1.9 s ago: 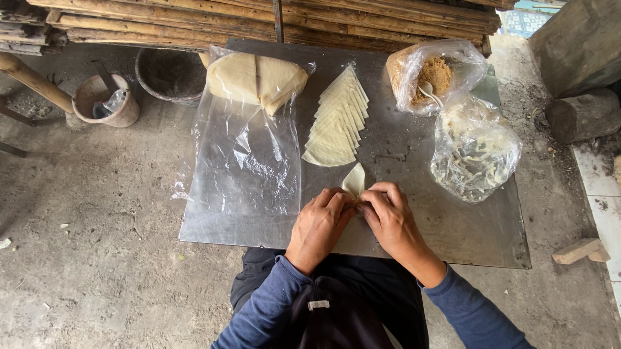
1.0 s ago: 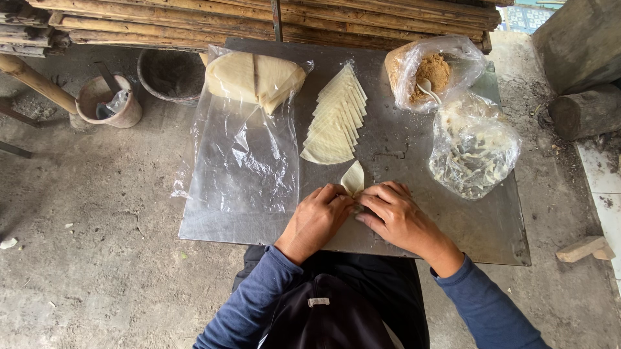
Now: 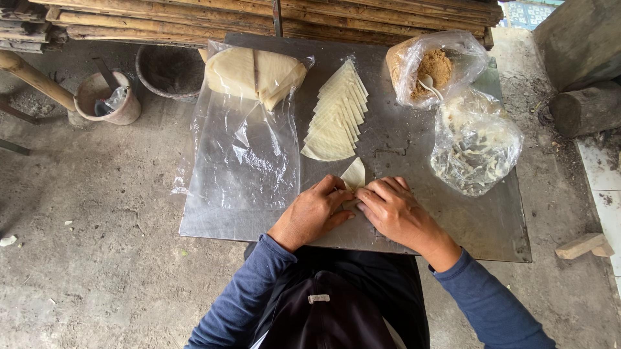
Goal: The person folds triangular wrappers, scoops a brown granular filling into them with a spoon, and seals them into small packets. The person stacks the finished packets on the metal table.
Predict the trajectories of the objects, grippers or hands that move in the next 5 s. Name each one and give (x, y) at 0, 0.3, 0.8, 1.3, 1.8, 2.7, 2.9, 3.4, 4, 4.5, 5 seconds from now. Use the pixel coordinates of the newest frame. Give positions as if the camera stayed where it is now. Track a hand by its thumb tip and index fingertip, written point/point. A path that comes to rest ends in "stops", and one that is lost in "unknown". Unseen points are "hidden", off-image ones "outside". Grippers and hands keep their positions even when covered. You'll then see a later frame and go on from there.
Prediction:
left hand: (354, 216)/(353, 195) (349, 202)/(350, 190) (351, 186)/(349, 174) (348, 198)/(347, 186) (342, 187)/(340, 183) (349, 183)/(347, 177) (346, 180)/(341, 175) (347, 176)/(344, 171) (349, 175)/(347, 169) (349, 191)/(344, 182) (339, 194)/(349, 171)
right hand: (361, 207)/(357, 193) (364, 202)/(360, 189) (363, 188)/(363, 178) (356, 196)/(355, 190) (356, 198)/(357, 181) (355, 189)/(356, 181) (357, 188)/(357, 177) (359, 181)/(360, 176) (364, 178)/(361, 170) (365, 195)/(364, 185) (351, 209)/(364, 173)

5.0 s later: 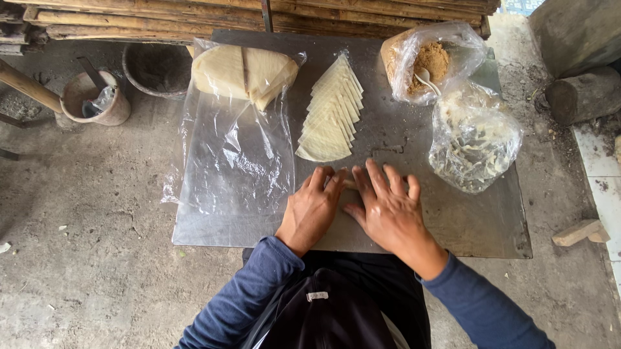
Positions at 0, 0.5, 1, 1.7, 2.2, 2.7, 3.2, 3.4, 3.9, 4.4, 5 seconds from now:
triangular pastry wrapper: (349, 183) (348, 167) (343, 162) (336, 245) hidden hidden hidden hidden hidden hidden hidden
triangular pastry wrapper: hidden hidden hidden (325, 141) (325, 141) (324, 131) (352, 118) (390, 107) (357, 173) (358, 183) (355, 182)
white plastic spoon: (428, 80) (428, 80) (428, 80) (428, 80) (428, 80) (428, 80) (428, 80) (428, 80) (428, 80) (428, 80) (438, 69)
left hand: (334, 192)/(343, 169) (341, 174)/(339, 160) (317, 156)/(319, 141) (301, 154)/(292, 148) (303, 147)/(293, 146) (305, 145)/(300, 144) (311, 151)/(305, 144) (313, 153)/(308, 147) (329, 173)/(326, 166) (334, 188)/(329, 179) (334, 188)/(328, 179)
right hand: (347, 207)/(359, 169) (360, 189)/(359, 162) (353, 168)/(352, 156) (340, 244)/(344, 235) (344, 311)/(334, 295) (316, 168)/(320, 144) (363, 110)/(362, 109) (395, 95)/(392, 92) (348, 203)/(342, 187) (423, 115)/(433, 103) (446, 78)/(450, 74)

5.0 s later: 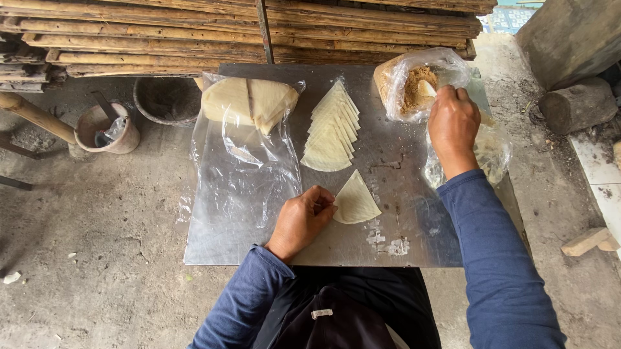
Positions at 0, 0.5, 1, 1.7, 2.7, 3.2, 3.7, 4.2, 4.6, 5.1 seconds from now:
white plastic spoon: (429, 91) (422, 100) (436, 106) (366, 203) (365, 204) (360, 203) (427, 86) (410, 98) stops
left hand: (334, 207)/(329, 198) (332, 208)/(328, 201) (331, 208)/(327, 199) (331, 207)/(328, 199) (330, 208)/(328, 199) (332, 208)/(330, 199) (330, 202)/(331, 194) (342, 211)/(344, 201) (348, 216)/(346, 208) (347, 217)/(345, 207)
right hand: (437, 99)/(441, 95) (440, 99)/(436, 100) (466, 115)/(460, 112) (398, 211)/(394, 203) (393, 220)/(388, 212) (385, 220)/(382, 212) (439, 110)/(442, 89) (384, 219)/(377, 208) (379, 214)/(369, 201) (361, 215)/(358, 206)

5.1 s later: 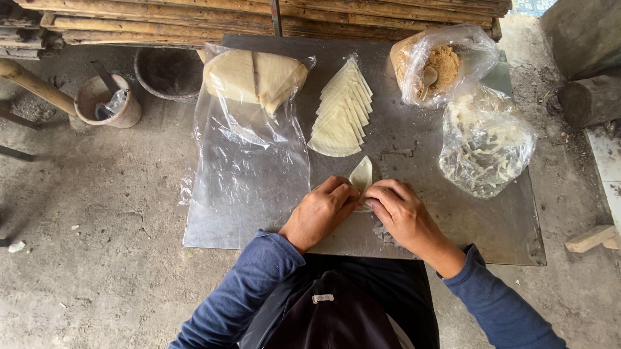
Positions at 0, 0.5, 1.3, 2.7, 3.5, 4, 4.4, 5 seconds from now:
triangular pastry wrapper: (361, 181) (360, 182) (365, 191) (367, 195) (367, 189) stops
left hand: (355, 205)/(354, 194) (358, 219)/(355, 196) (357, 213)/(358, 203) (362, 215)/(358, 206) (359, 203)/(356, 196) (358, 201)/(352, 197) (359, 198)/(354, 191) (359, 192)/(354, 185)
right hand: (369, 203)/(367, 194) (371, 216)/(366, 198) (371, 216)/(369, 208) (372, 217)/(373, 209) (370, 212)/(368, 198) (369, 208)/(368, 194) (369, 203)/(370, 194) (374, 194)/(371, 181)

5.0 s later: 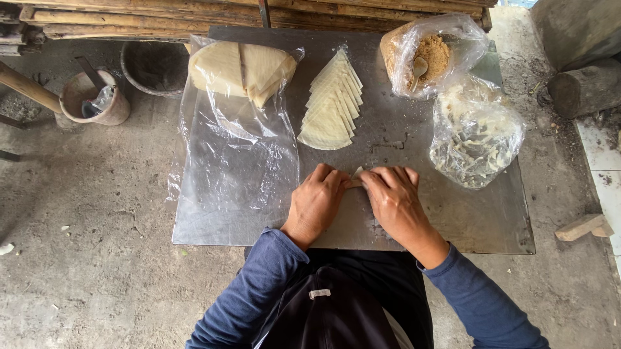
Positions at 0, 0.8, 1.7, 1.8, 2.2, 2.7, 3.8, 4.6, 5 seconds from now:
triangular pastry wrapper: (355, 180) (351, 180) (351, 296) (342, 288) hidden hidden hidden hidden hidden
triangular pastry wrapper: hidden hidden (329, 135) (329, 135) (329, 135) (328, 128) (347, 174) (339, 184) (335, 178)
left hand: (350, 184)/(344, 177) (341, 188)/(342, 169) (306, 175)/(308, 162) (304, 159)/(302, 148) (305, 139)/(295, 137) (312, 136)/(306, 133) (332, 164)/(329, 161) (322, 182)/(329, 171) (319, 181)/(326, 155)
right hand: (365, 186)/(361, 173) (353, 194)/(358, 160) (363, 292)/(364, 286) (352, 291)/(354, 284) (333, 253)/(337, 239) (325, 168)/(331, 142) (342, 200)/(339, 184) (352, 197)/(348, 185) (347, 178)/(343, 141)

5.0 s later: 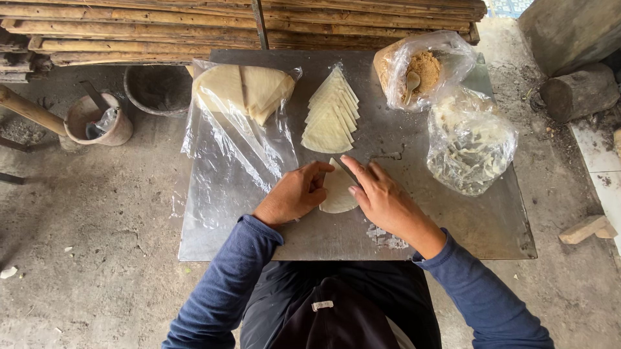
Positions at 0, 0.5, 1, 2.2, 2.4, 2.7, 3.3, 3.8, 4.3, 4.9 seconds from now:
white plastic spoon: (411, 85) (411, 85) (411, 85) (425, 73) (422, 79) (428, 80) (390, 158) (352, 200) (353, 204) (350, 200)
left hand: (322, 193)/(328, 168) (329, 191)/(326, 177) (332, 202)/(330, 188) (327, 201)/(323, 192) (327, 201)/(323, 192) (326, 201)/(322, 193) (322, 201)/(316, 193) stops
right hand: (350, 189)/(344, 154) (356, 221)/(355, 205) (398, 136)/(404, 115) (433, 83)/(436, 76) (437, 79)/(435, 80) (452, 80)/(445, 79) (420, 164)/(412, 161) (379, 214)/(373, 203) (379, 222)/(372, 210) (379, 217)/(372, 206)

